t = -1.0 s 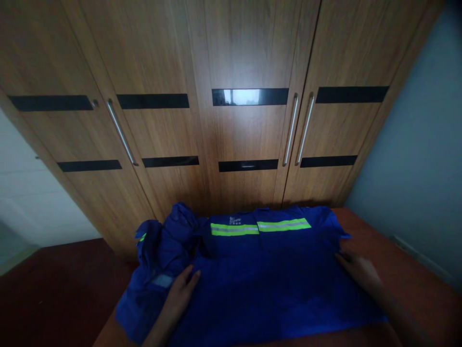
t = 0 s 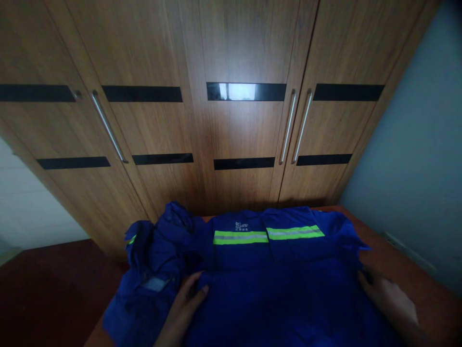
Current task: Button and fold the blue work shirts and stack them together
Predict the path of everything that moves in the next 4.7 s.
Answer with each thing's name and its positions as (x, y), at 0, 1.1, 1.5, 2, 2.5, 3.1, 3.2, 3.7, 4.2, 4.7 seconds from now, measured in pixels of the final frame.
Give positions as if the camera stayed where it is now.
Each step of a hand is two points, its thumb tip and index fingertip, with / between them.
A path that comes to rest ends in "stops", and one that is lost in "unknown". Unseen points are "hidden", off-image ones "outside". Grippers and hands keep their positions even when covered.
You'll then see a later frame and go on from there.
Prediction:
left hand: (207, 284)/(206, 274) (206, 247)/(198, 244) (201, 230)/(202, 229) (181, 239)/(180, 235) (201, 282)/(201, 275) (202, 277)/(202, 277) (200, 274)/(201, 273) (198, 277)/(199, 280) (196, 283)/(195, 285) (196, 284)/(195, 286)
right hand: (359, 272)/(362, 271) (358, 273)/(362, 272) (359, 273)/(360, 272) (358, 273)/(361, 271) (358, 272)/(362, 272) (365, 264)/(365, 268) (366, 257)/(365, 260) (346, 260)/(349, 260) stops

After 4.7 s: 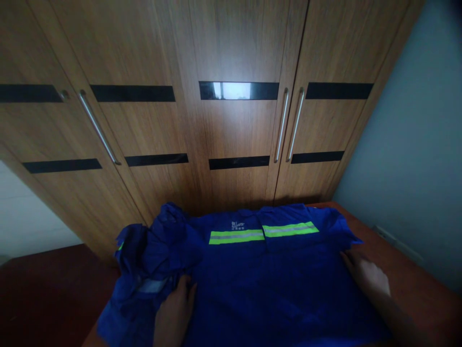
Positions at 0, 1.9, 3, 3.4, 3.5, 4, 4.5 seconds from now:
right hand: (342, 253)/(343, 257) (319, 282)/(318, 264) (288, 271)/(286, 258) stops

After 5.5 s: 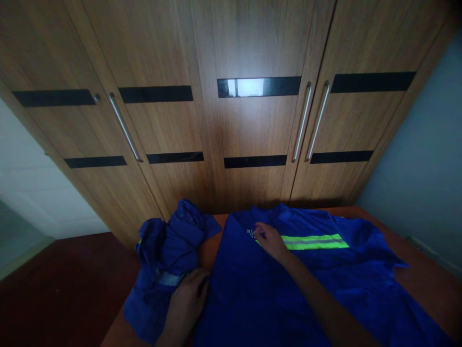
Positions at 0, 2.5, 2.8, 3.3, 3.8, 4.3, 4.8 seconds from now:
blue work shirt with reflective stripes: (295, 286) (286, 284) (287, 285) (283, 282) (284, 282) stops
left hand: (205, 283)/(213, 276) (235, 288)/(237, 262) (235, 288)/(236, 263) (235, 288)/(237, 263) (235, 290)/(237, 263) (243, 247)/(236, 232) (236, 228)/(234, 219)
right hand: (256, 231)/(254, 224) (365, 228)/(370, 236) (367, 223)/(360, 226) (331, 258)/(327, 254) (324, 262)/(323, 245) (316, 243)/(316, 231) (316, 227)/(313, 225)

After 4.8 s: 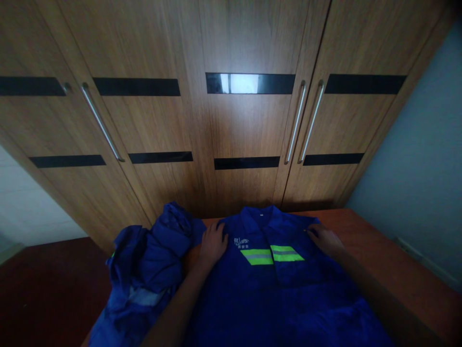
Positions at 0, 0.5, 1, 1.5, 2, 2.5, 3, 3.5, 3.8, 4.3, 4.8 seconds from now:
blue work shirt with reflective stripes: (278, 289) (273, 277) (273, 276) (286, 302) (289, 320) (282, 300) (283, 304) (283, 307) (285, 303) (286, 307) (287, 308)
left hand: (226, 235)/(225, 224) (220, 221)/(218, 218) (222, 218)/(220, 216) (207, 268)/(215, 262) (209, 341)/(229, 328) (215, 300)/(230, 292) (213, 300)/(227, 296) (219, 336)/(245, 318) (253, 332)/(269, 308) (250, 334)/(266, 307) (219, 303)/(229, 282)
right hand: (308, 231)/(306, 229) (294, 217)/(296, 216) (301, 214)/(297, 214) (356, 254)/(349, 243) (374, 328)/(348, 303) (347, 290)/(325, 273) (357, 303)/(337, 286) (333, 295)/(313, 277) (280, 263)/(277, 247) (280, 283)/(280, 259) (306, 301)/(308, 273)

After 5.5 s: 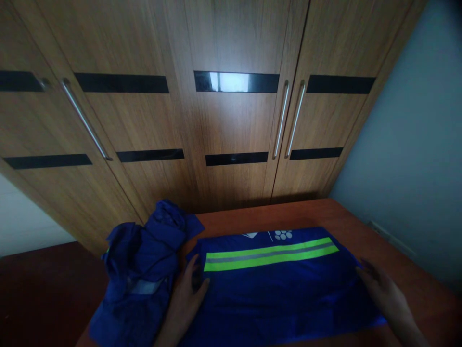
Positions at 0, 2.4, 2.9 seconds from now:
left hand: (206, 275)/(198, 255) (284, 281)/(278, 252) (277, 259)/(271, 241)
right hand: (356, 268)/(359, 260) (349, 250)/(340, 250) (321, 232)/(308, 224)

